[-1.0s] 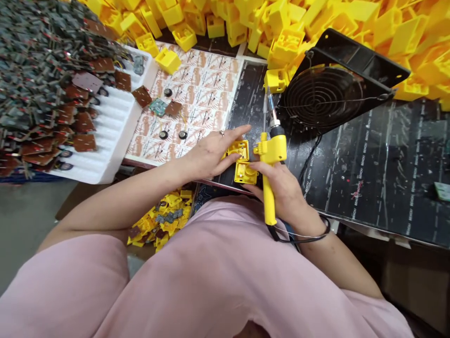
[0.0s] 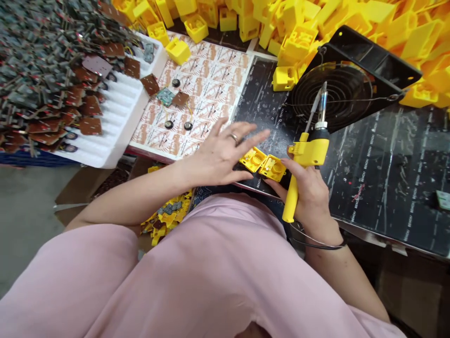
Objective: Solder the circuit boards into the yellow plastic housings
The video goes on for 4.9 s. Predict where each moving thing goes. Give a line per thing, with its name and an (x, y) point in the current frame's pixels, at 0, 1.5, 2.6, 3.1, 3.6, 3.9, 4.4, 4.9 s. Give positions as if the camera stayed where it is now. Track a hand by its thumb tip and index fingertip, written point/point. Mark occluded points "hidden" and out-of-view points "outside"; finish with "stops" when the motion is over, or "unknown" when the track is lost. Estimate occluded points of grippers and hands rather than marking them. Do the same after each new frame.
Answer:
yellow soldering gun: (308, 155) (291, 141) (228, 119) (255, 117) (324, 174) (271, 181) (265, 175) (280, 168)
yellow plastic housing: (273, 168) (266, 163) hidden (262, 162) stops
brown circuit board: (181, 100) hidden (190, 151) (195, 137) (206, 153) (209, 156) stops
left hand: (250, 174)/(266, 131) (184, 106)/(185, 108) (203, 158)/(206, 155) (205, 138)/(208, 142) (213, 156)/(215, 160) stops
right hand: (272, 179)/(283, 158) (260, 169)/(263, 148) (206, 151)/(212, 124) (233, 150)/(238, 134) (351, 172)/(340, 151) (270, 191)/(279, 176) (266, 190)/(268, 189) (284, 177)/(302, 157)

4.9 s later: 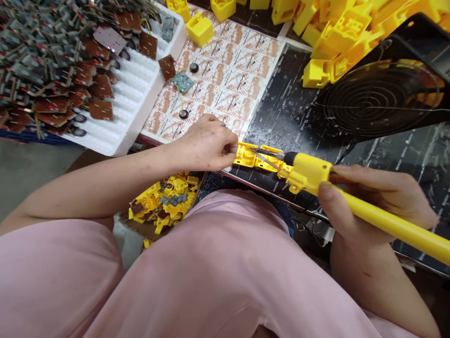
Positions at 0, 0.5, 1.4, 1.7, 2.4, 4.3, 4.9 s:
yellow soldering gun: (311, 177) (293, 178) (324, 176) (306, 182) (289, 180) (340, 159) (298, 134)
yellow plastic housing: (287, 168) (287, 168) (287, 168) (287, 168) (287, 168) (287, 168) (276, 166)
brown circuit board: (228, 150) (229, 148) (229, 145) (228, 144) hidden (217, 148) hidden
green circuit board: (182, 83) (182, 83) (182, 83) (182, 83) (182, 83) (185, 75) (220, 118)
left hand: (231, 153)/(229, 156) (231, 154)/(229, 157) (232, 148)/(231, 152) (233, 145)/(233, 148) (235, 145)/(232, 147) (192, 87)/(179, 91) (219, 118)/(222, 110)
right hand: (312, 186)/(346, 170) (288, 187)/(306, 195) (320, 182)/(349, 169) (299, 192)/(320, 178) (288, 191)/(297, 201) (302, 174)/(297, 165) (255, 171)/(265, 148)

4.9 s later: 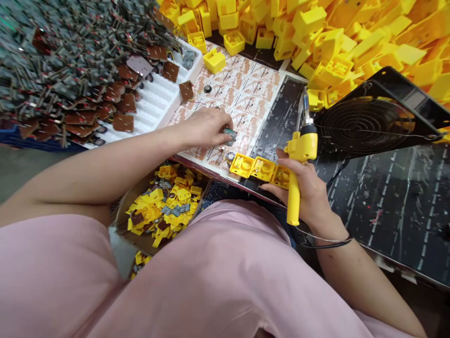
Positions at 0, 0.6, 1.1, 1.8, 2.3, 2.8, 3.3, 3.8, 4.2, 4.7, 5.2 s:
yellow soldering gun: (301, 150) (355, 122) (344, 139) (339, 204) (304, 204) (303, 201) (319, 201) (300, 204) (310, 203) (318, 204) hidden
yellow plastic housing: (242, 165) (242, 165) (242, 165) hidden hidden hidden hidden hidden hidden hidden (257, 165)
green circuit board: (229, 133) (286, 146) (267, 147) hidden hidden hidden hidden hidden hidden hidden hidden
left hand: (228, 133)/(230, 126) (254, 126)/(256, 120) (278, 111)/(284, 124) (245, 164)/(242, 166) (246, 165)/(243, 166) (246, 165)/(241, 165) (247, 164)/(242, 165) (249, 165)/(243, 165) (251, 164)/(241, 164) (248, 165)/(242, 165) (253, 164)/(245, 163)
right hand: (262, 181)/(272, 161) (281, 154)/(311, 137) (273, 169)/(306, 150) (350, 210)/(369, 194) (301, 214)/(313, 223) (303, 217)/(315, 224) (318, 216)/(325, 199) (296, 219)/(309, 226) (306, 220)/(320, 225) (316, 221)/(320, 224) unknown

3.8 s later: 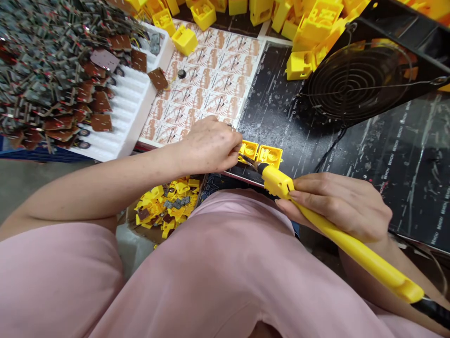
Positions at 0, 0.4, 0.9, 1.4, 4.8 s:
yellow soldering gun: (280, 184) (290, 183) (298, 182) hidden (369, 174)
yellow plastic housing: (248, 151) (248, 151) (248, 151) (248, 151) (239, 151)
left hand: (231, 150)/(228, 151) (234, 149)/(226, 150) (231, 150)/(227, 151) (236, 148)/(231, 149) (238, 144)/(239, 145)
right hand: (277, 200)/(288, 207) (288, 201)/(299, 205) (296, 200)/(300, 203) unknown

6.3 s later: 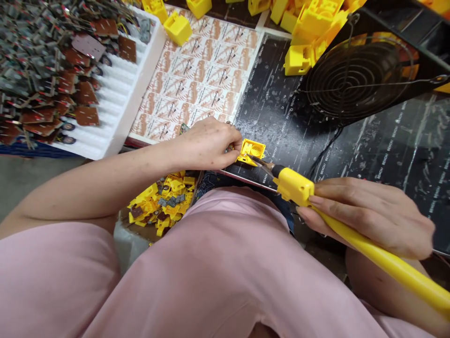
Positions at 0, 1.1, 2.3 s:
yellow soldering gun: (297, 189) hidden (316, 178)
left hand: (232, 150)/(230, 156) (231, 151)/(228, 156) (239, 141)/(236, 143)

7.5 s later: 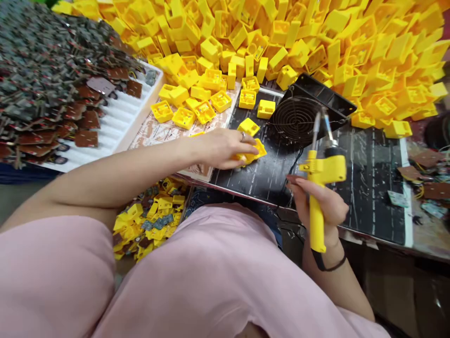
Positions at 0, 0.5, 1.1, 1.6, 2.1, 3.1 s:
yellow soldering gun: hidden (268, 127) (272, 156) (285, 147) (288, 155) (262, 151)
yellow plastic housing: (239, 157) (220, 156) (222, 167) (220, 173) (221, 165) (195, 153)
yellow plastic housing: (247, 128) (240, 140) (240, 140) (239, 143) (238, 170) (238, 170)
yellow plastic housing: (256, 150) (241, 158) (252, 177) (268, 170) (266, 177) (245, 170)
left hand: (241, 155)/(254, 149) (228, 154)/(225, 146) (209, 167)/(228, 173) (240, 152)/(237, 132) (219, 176)/(227, 144) (194, 161)/(208, 147)

